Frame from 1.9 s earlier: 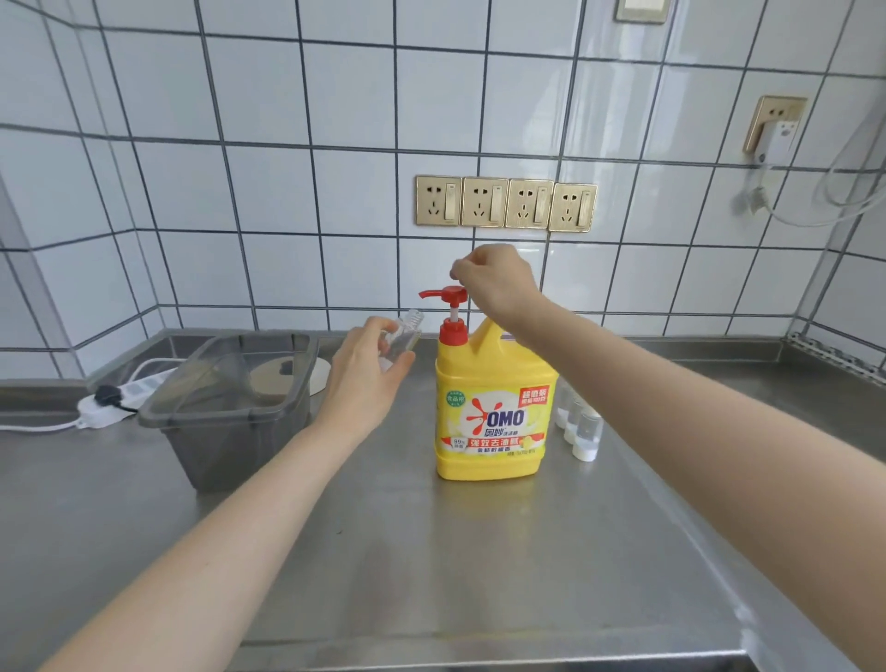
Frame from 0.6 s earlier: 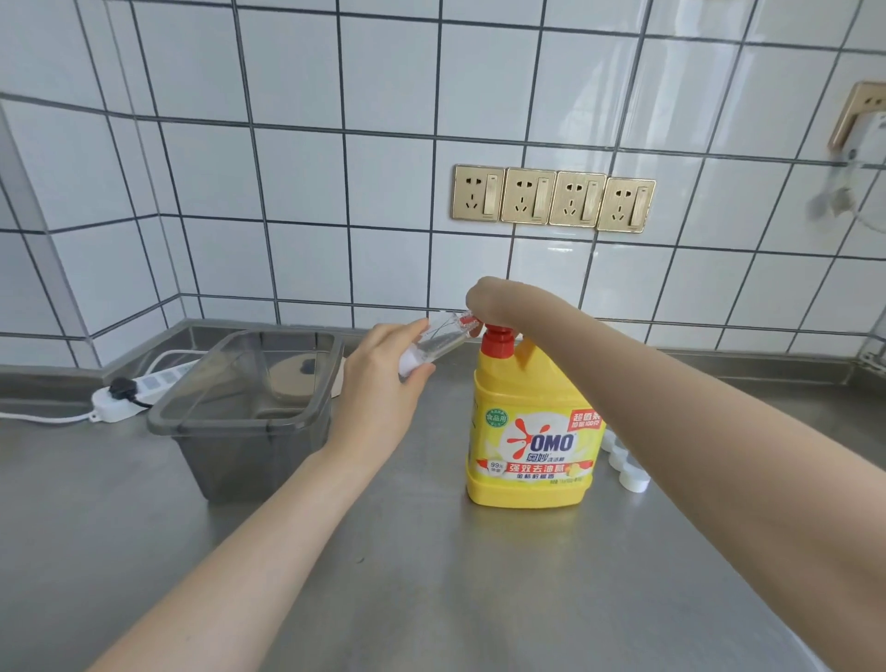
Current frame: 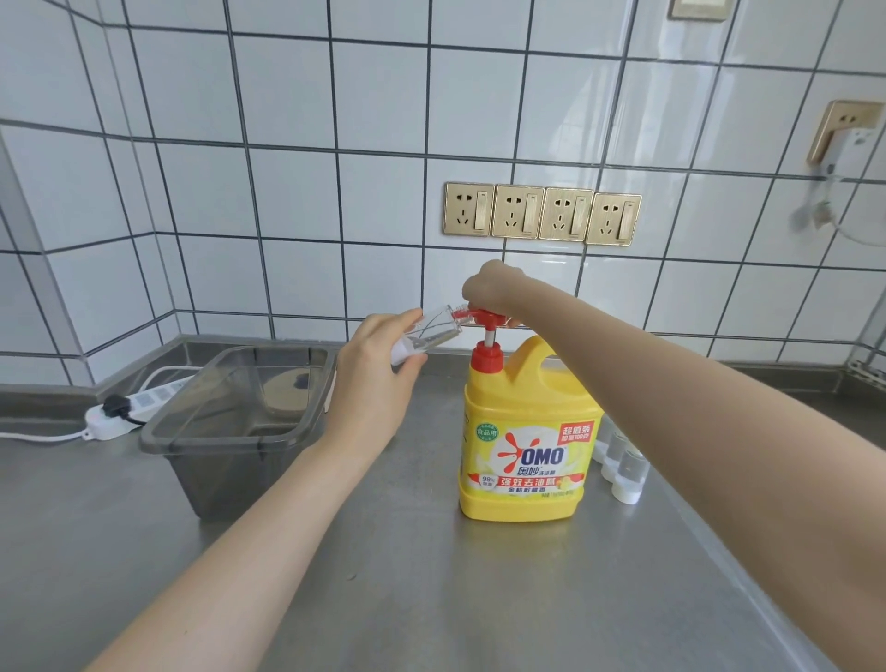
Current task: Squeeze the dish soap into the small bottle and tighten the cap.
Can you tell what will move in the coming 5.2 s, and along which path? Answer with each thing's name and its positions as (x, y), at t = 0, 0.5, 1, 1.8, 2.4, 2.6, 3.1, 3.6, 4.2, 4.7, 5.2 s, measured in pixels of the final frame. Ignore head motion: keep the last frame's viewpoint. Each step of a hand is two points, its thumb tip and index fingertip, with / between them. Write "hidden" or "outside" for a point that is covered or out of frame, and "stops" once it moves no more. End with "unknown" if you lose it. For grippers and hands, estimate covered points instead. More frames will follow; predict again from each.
small clear bottle with white base: (425, 335) (423, 351) (425, 335) (422, 349) (423, 342) (421, 351) (421, 341) (421, 342) (421, 355) (421, 340) (421, 355)
left hand: (418, 353)/(418, 309) (417, 365)/(417, 324) (418, 351)/(418, 310) (416, 367)/(413, 323) (417, 361)/(414, 317) (417, 367)/(413, 325) (419, 358)/(415, 317) (419, 359)/(416, 318) (422, 369)/(417, 328) (423, 356)/(416, 315) (422, 370)/(416, 330)
right hand: (482, 293)/(486, 304) (485, 309)/(486, 324) (481, 290)/(486, 295) (485, 311)/(485, 329) (491, 305)/(491, 325) (486, 310)/(484, 325) (487, 302)/(487, 321) (485, 305)/(483, 319) (486, 311)/(490, 332) (480, 290)/(481, 296) (476, 316)/(478, 329)

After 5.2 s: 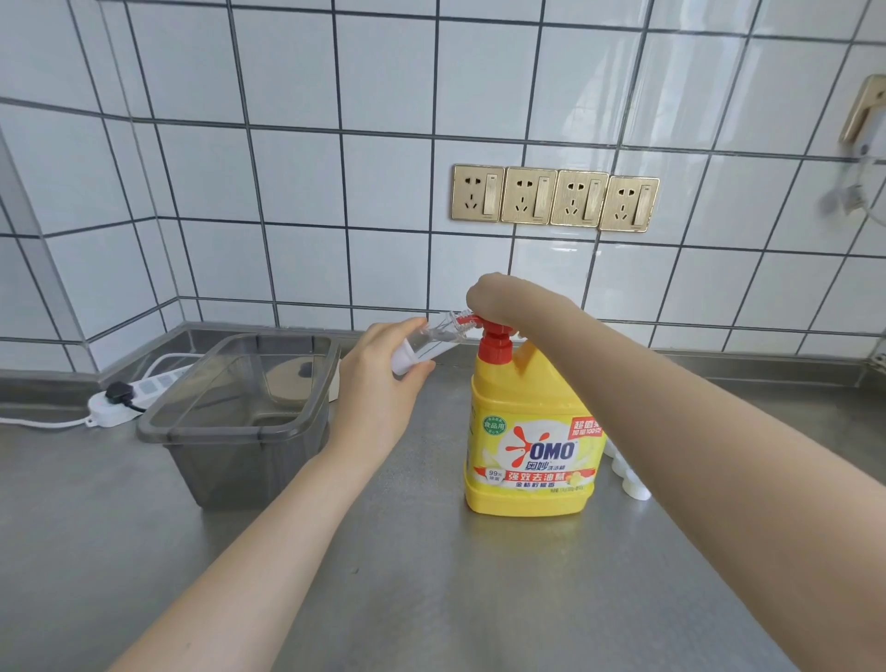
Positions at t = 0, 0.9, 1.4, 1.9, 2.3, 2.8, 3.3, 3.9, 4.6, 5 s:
small clear bottle with white base: (426, 344) (426, 330) (427, 345) (427, 328) (426, 338) (425, 348) (430, 345) (436, 351) (349, 481) (332, 494)
left hand: (427, 360)/(421, 317) (428, 345)/(421, 303) (428, 361)/(420, 318) (430, 344)/(420, 300) (432, 354)/(422, 313) (433, 362)/(422, 320) (437, 361)/(427, 324) (452, 369)/(437, 350) (364, 509)/(353, 484) (349, 515)/(335, 487)
right hand: (484, 303)/(486, 317) (491, 275)/(493, 285) (487, 303)/(487, 314) (487, 277)/(492, 286) (484, 294)/(488, 309) (490, 299)/(491, 316) (488, 295)/(491, 314) (491, 255)/(491, 263) (394, 356)/(394, 363) (382, 412)/(404, 432)

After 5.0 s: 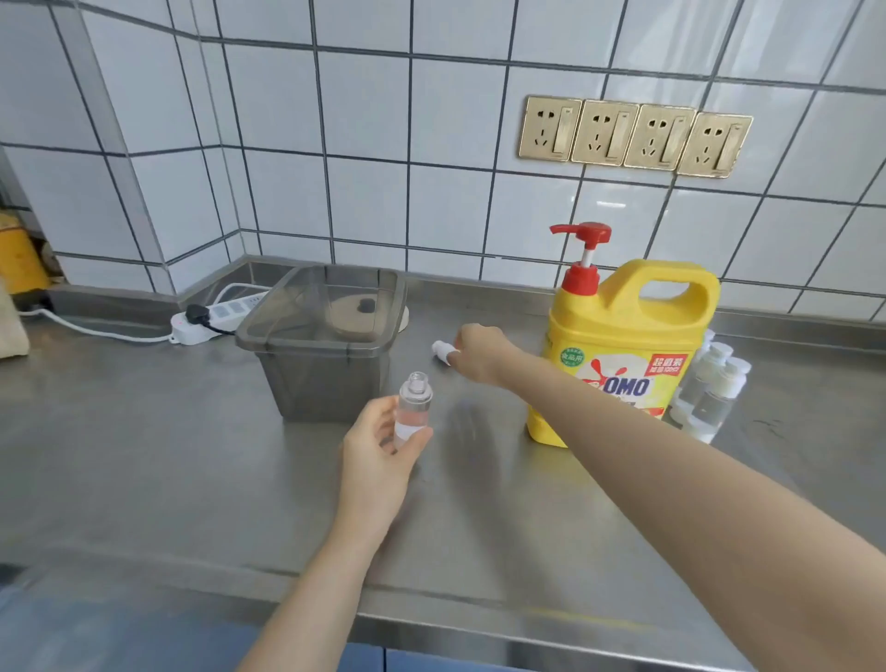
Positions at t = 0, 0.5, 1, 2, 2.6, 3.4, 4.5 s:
small clear bottle with white base: (411, 412) (414, 411) (419, 414) (440, 423) (443, 425) (444, 425) (431, 408)
small white bottle cap: (446, 352) (436, 356) (452, 349) (472, 392) (475, 397) (477, 401) (453, 369)
left hand: (426, 431)/(414, 405) (426, 428)/(411, 404) (434, 434)/(415, 408) (451, 446)/(447, 404) (455, 445)/(450, 401) (456, 446)/(451, 403) (447, 432)/(431, 404)
right hand: (449, 344)/(472, 364) (445, 355)/(451, 357) (451, 367)/(441, 341) (473, 406)/(466, 383) (462, 386)/(480, 396) (457, 367)/(483, 394) (435, 375)/(470, 387)

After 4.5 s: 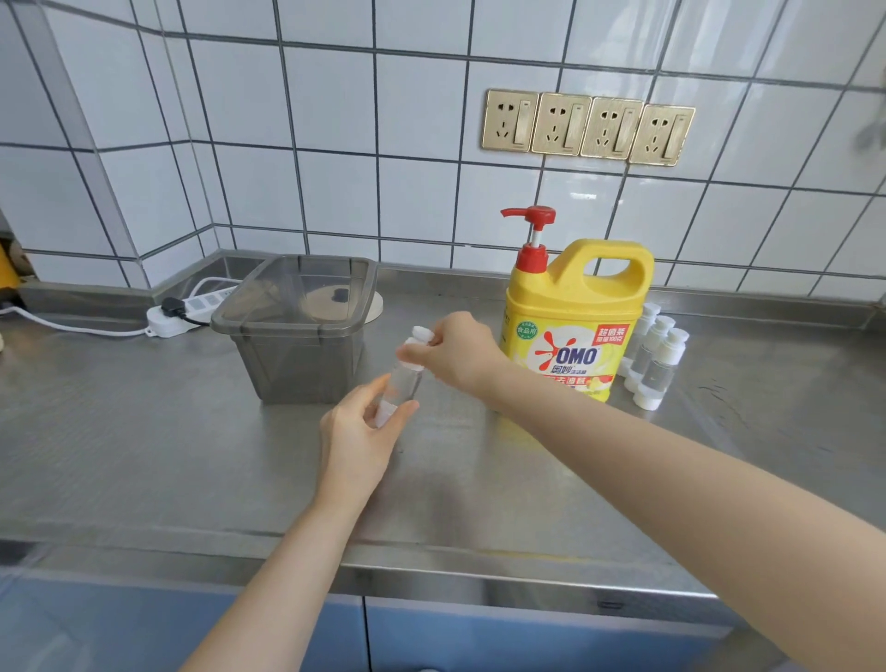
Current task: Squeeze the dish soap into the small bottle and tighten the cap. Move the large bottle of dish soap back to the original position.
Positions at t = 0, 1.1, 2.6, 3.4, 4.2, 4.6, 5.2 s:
yellow OMO dish soap jug with red pump: (572, 333) (572, 333) (567, 335) (548, 220) (519, 238) stops
small clear bottle with white base: (400, 382) (687, 407) (671, 404) stops
small white bottle cap: (417, 344) (701, 370) hidden (687, 387) stops
left hand: (415, 403)/(400, 379) (532, 374)/(483, 341) (573, 360)/(521, 312) (548, 259)/(515, 220) (514, 263)/(494, 237) (511, 269)/(491, 243) (434, 254)/(432, 244)
right hand: (401, 350)/(433, 360) (702, 374)/(706, 369) (597, 257)/(591, 236) (579, 168)/(559, 163) (534, 207)/(524, 202) (543, 211)/(528, 210) (493, 193)/(484, 194)

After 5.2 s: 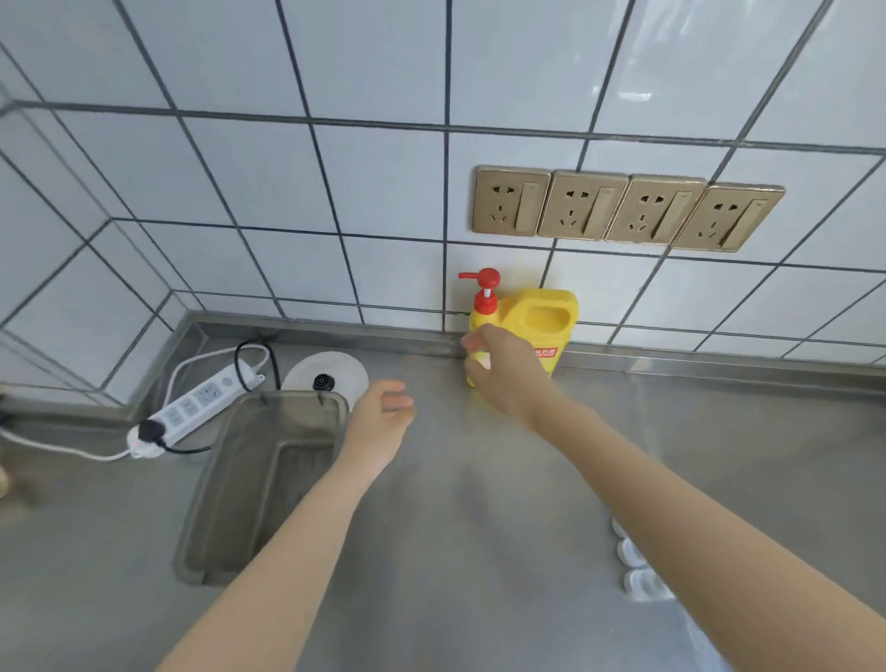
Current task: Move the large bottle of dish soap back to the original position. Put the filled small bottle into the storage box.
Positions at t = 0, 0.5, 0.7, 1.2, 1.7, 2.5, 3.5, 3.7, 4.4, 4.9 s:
gray translucent storage box: (263, 482) (263, 482) (285, 481) (376, 487) (499, 533) (508, 543) stops
small clear bottle with white base: (619, 528) (619, 528) (619, 528) (619, 528) (619, 528) (619, 528) (663, 468) (677, 470) (618, 557) (613, 563)
small clear bottle with white base: (630, 486) (630, 486) (630, 486) (630, 486) (630, 486) (630, 486) (626, 426) (609, 401) (495, 543) (517, 547)
left hand: (407, 412)/(406, 390) (230, 480)/(210, 450) (215, 490)/(207, 481) (299, 501)/(304, 485) (427, 533)/(428, 512) (590, 487)/(600, 451) (635, 407)/(634, 398) (624, 366)/(612, 355) (512, 499)/(507, 498) (523, 524)/(513, 507)
right hand: (474, 360)/(466, 342) (341, 486)/(355, 469) (333, 491)/(333, 488) (427, 494)/(432, 478) (568, 561)/(568, 524) (676, 521)/(685, 506) (706, 449)/(701, 464) (737, 430)/(713, 453) (618, 549)/(609, 513) (605, 550)/(616, 507)

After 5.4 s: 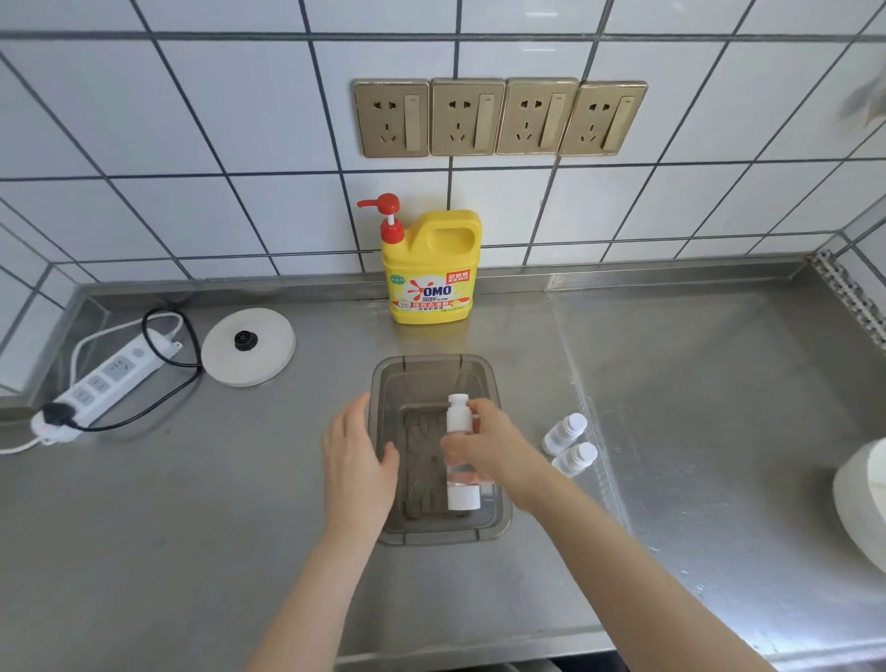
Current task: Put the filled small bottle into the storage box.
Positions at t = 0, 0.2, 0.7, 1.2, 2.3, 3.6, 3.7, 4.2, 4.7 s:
small clear bottle with white base: (572, 461) (572, 461) (572, 461) (572, 461) (599, 458) (552, 460) (555, 462) (535, 452) (439, 463)
small white bottle cap: (584, 453) (584, 453) (584, 453) (584, 453) (604, 446) (560, 416) (563, 419) (540, 408) (434, 424)
small clear bottle with white base: (563, 435) (563, 435) (563, 435) (563, 435) (574, 441) (450, 456) (449, 450) (448, 457) hidden
small clear bottle with white base: (461, 453) (432, 464) (409, 463) stops
left hand: (385, 445)/(368, 400) (384, 447)/(378, 436) (384, 446)/(385, 441) (385, 464)/(374, 434) (575, 424)/(571, 417) (455, 451)/(440, 427) (449, 448)/(439, 427) (428, 434)/(429, 396) (386, 482)/(393, 466)
right hand: (446, 443)/(455, 416) (417, 455)/(430, 438) (402, 446)/(418, 434) (462, 425)/(453, 399) (592, 456)/(593, 454) (539, 446)/(541, 430) (541, 449)/(544, 435) (521, 442)/(523, 425) (425, 457)/(452, 431)

